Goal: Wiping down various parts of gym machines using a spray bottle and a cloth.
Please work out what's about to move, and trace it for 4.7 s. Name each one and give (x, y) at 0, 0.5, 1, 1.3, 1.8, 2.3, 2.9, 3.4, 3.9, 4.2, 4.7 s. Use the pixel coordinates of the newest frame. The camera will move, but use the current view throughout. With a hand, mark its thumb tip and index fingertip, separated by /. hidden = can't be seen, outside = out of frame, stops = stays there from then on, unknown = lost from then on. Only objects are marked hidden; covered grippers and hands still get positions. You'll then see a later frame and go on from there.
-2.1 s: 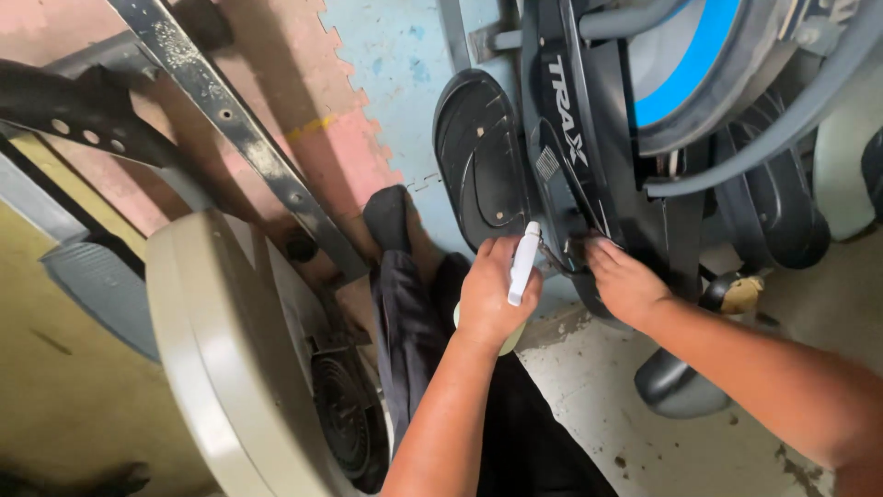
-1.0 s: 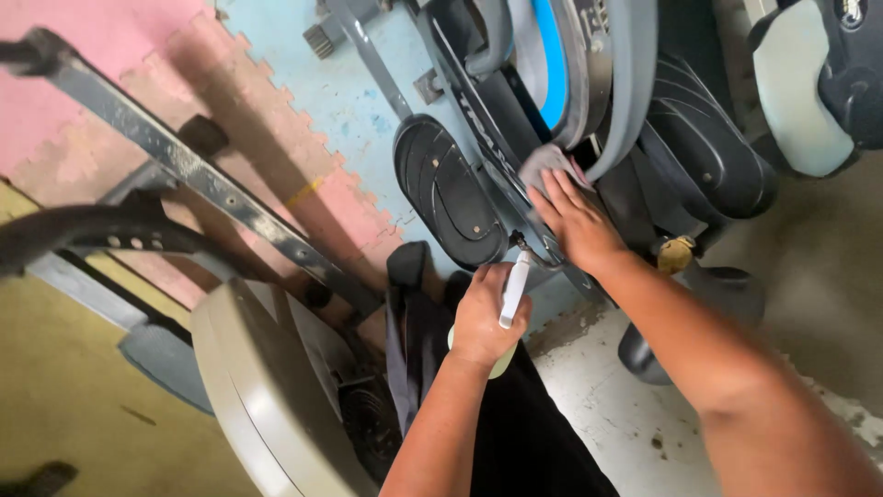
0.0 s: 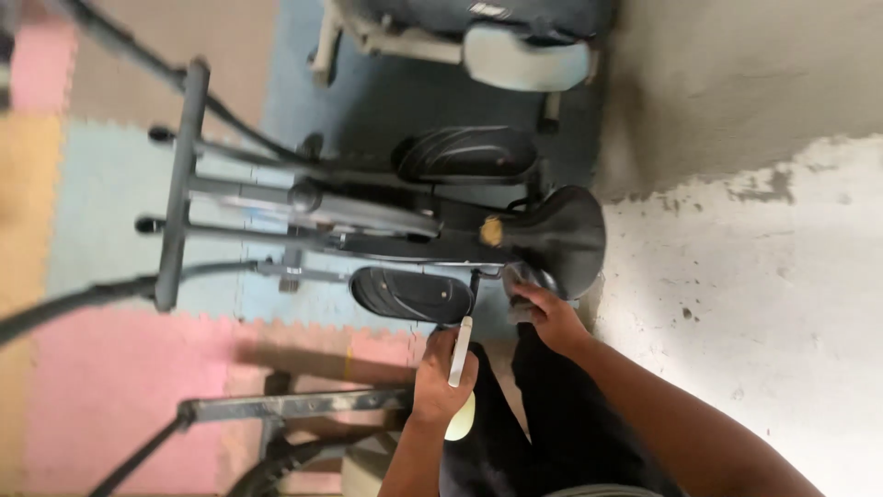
pale yellow spray bottle with white trigger head: (459, 403) (529, 351) (715, 161) (797, 82) (796, 101) (803, 53) outside outside outside outside outside
grey cleaning cloth: (521, 290) (622, 230) outside outside outside outside hidden hidden outside outside outside
left hand: (467, 353)/(463, 332) (551, 294)/(548, 272) (718, 109)/(700, 81) (797, 28)/outside (784, 36)/(767, 2) outside outside outside outside outside outside
right hand: (540, 310)/(517, 286) (637, 236)/(637, 214) outside outside outside outside outside outside outside outside outside

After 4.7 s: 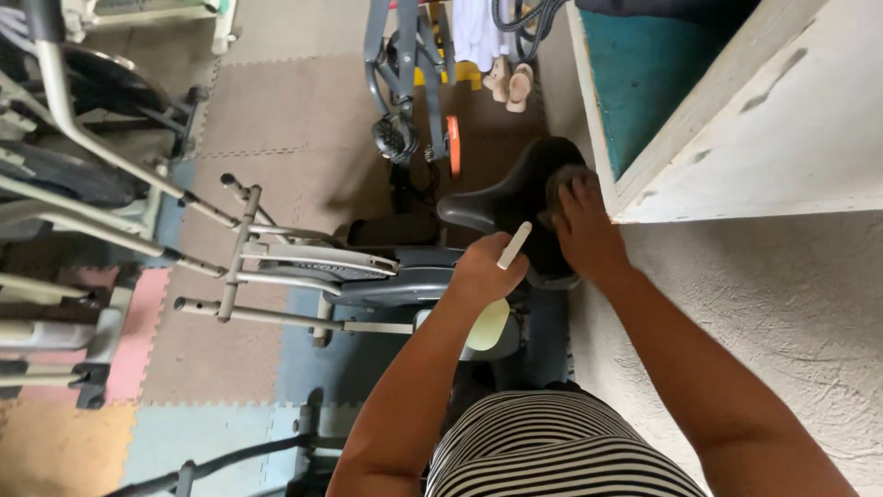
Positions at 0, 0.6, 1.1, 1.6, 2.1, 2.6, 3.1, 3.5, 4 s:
pale yellow spray bottle with white trigger head: (488, 316) (485, 313) (487, 311) (499, 317) (521, 377) (525, 388) (493, 348) (427, 310) (401, 280)
grey cleaning cloth: (563, 189) (550, 195) (532, 177) (584, 220) (569, 199) (530, 236) (511, 206) (437, 216) (523, 157)
left hand: (521, 257)/(514, 250) (519, 257)/(509, 254) (519, 253)/(515, 245) (529, 259)/(523, 251) (536, 312)/(529, 302) (526, 321)/(516, 305) (495, 286)/(488, 275) (441, 251)/(438, 246) (431, 230)/(434, 223)
right hand: (554, 217)/(561, 186) (537, 228)/(536, 194) (520, 194)/(522, 173) (584, 221)/(590, 205) (569, 197)/(579, 173) (541, 277)/(520, 253) (518, 246)/(494, 211) (444, 228)/(423, 205) (504, 176)/(513, 157)

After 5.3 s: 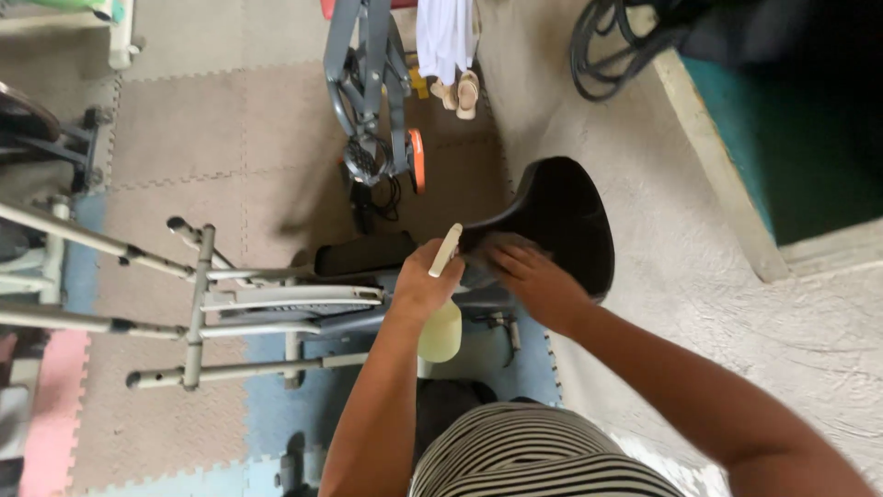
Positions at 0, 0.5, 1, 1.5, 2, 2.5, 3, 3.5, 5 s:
pale yellow spray bottle with white trigger head: (440, 324) (448, 368) (416, 321) (382, 289) (395, 299) (404, 310) (427, 297) (434, 281) (414, 265)
grey cleaning cloth: (502, 251) (511, 232) (474, 236) (467, 211) (568, 294) (566, 221) (567, 246) (552, 166) (619, 242)
left hand: (455, 257)/(453, 252) (454, 299)/(450, 292) (443, 258)/(441, 252) (424, 239)/(427, 234) (452, 257)/(458, 251) (465, 275)/(470, 269) (489, 260)/(494, 253) (487, 237)/(489, 234) (474, 226)/(476, 225)
right hand: (520, 290)/(494, 268) (522, 268)/(487, 247) (484, 245)/(474, 218) (467, 225)/(468, 203) (559, 324)/(569, 281) (566, 233)/(590, 209) (551, 265)/(579, 236) (539, 185)/(561, 159) (588, 258)/(628, 251)

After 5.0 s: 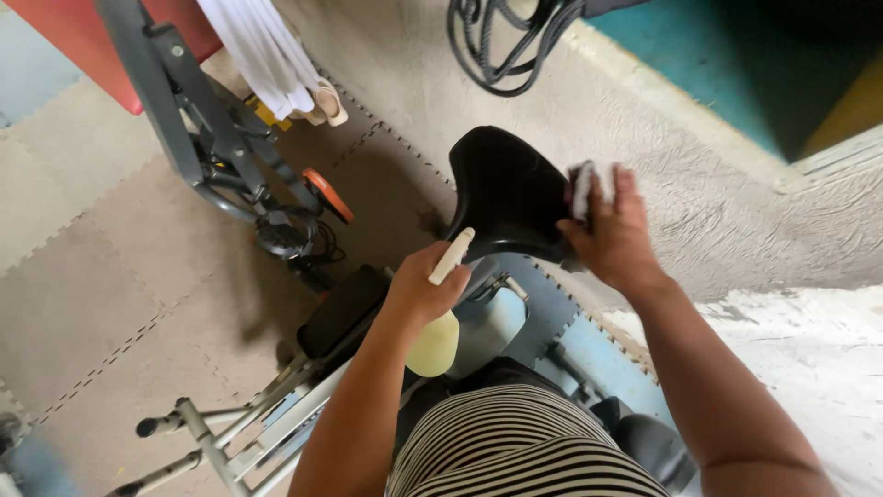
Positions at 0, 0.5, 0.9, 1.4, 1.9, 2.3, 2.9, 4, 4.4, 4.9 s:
pale yellow spray bottle with white trigger head: (433, 338) (410, 366) (396, 360) (381, 369) (365, 399) (372, 407) (389, 387) (387, 423) (389, 407) (383, 400)
grey cleaning cloth: (581, 195) (460, 149) (477, 192) (429, 257) (533, 220) (475, 215) (512, 198) (412, 311) (412, 289) (381, 316)
left hand: (462, 270)/(459, 263) (426, 292)/(425, 288) (411, 287)/(411, 279) (397, 302)/(398, 291) (388, 330)/(392, 315) (401, 335)/(403, 328) (417, 324)/(418, 315) (383, 377)/(384, 372) (387, 365)/(388, 358) (378, 359)/(381, 357)
right hand: (565, 224)/(592, 196) (454, 169)/(464, 134) (489, 218)/(462, 200) (431, 275)/(427, 253) (534, 255)/(530, 214) (498, 237)/(481, 201) (525, 235)/(517, 198) (410, 336)/(409, 311) (418, 315)/(405, 300) (394, 317)/(397, 318)

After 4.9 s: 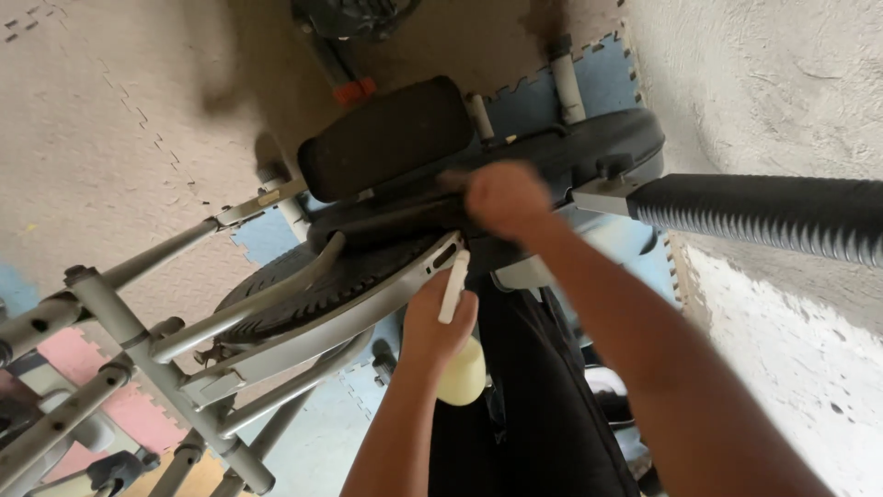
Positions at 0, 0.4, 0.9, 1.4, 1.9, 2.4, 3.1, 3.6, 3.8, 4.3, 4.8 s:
pale yellow spray bottle with white trigger head: (461, 366) (448, 375) (454, 393) (490, 409) (532, 376) (551, 370) (546, 377) (541, 382) (523, 381) (458, 425) outside
grey cleaning cloth: (462, 184) (420, 198) (451, 201) (501, 255) (581, 224) hidden hidden (604, 150) (587, 149) (544, 146) (540, 337)
left hand: (464, 291)/(463, 279) (448, 301)/(449, 286) (462, 320)/(459, 303) (524, 335)/(517, 326) (575, 314)/(563, 299) (593, 291)/(580, 273) (558, 243)/(550, 229) (579, 290)/(569, 275) (554, 313)/(544, 296) (477, 348)/(469, 331) (547, 399)/(530, 356)
right hand: (485, 196)/(487, 195) (421, 204)/(429, 206) (482, 220)/(460, 197) (521, 276)/(517, 252) (603, 233)/(602, 220) (635, 235)/(640, 218) (644, 252)/(654, 234) (578, 224)/(590, 201) (559, 242)/(571, 218) (533, 202)/(528, 169) (568, 332)/(533, 317)

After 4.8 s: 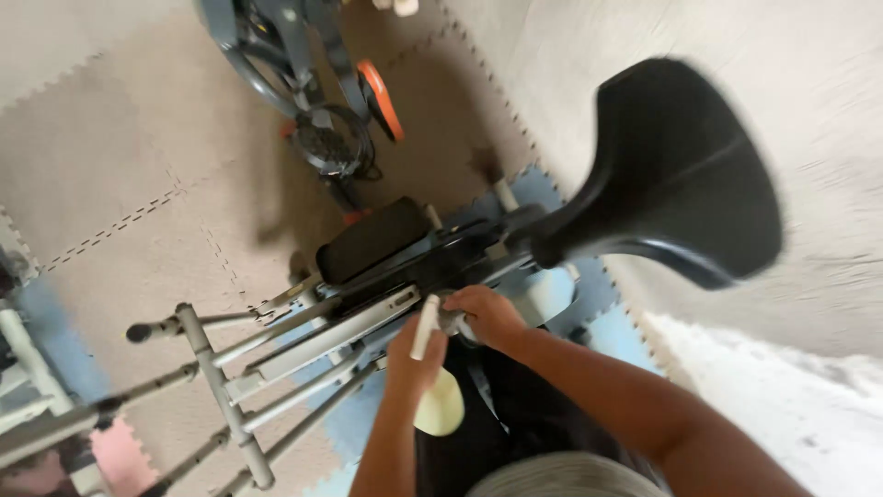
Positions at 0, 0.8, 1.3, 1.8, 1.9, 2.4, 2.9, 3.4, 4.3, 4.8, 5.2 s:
pale yellow spray bottle with white trigger head: (437, 396) (497, 336) (506, 326) (537, 373) (548, 366) (560, 341) (558, 342) (544, 338) (535, 328) stops
grey cleaning cloth: (457, 319) (549, 253) (597, 231) (774, 290) (802, 272) (743, 179) (722, 161) (713, 173) (700, 198) (712, 187) (732, 193)
left hand: (440, 326)/(434, 309) (529, 250)/(507, 235) (565, 259)/(541, 228) (599, 307)/(596, 268) (614, 306)/(615, 266) (618, 298)/(625, 263) (614, 299)/(619, 266) (602, 307)/(615, 266) (596, 292)/(612, 249) (592, 286)/(611, 246) (591, 283)/(609, 245)
right hand: (475, 315)/(450, 305) (575, 255)/(546, 223) (601, 252)/(603, 210) (766, 296)/(790, 265) (795, 282)/(844, 248) (734, 197)/(767, 171) (711, 181)/(724, 155) (704, 186)/(735, 157) (715, 189)/(738, 157) (716, 185)/(753, 166) (729, 195)/(749, 172)

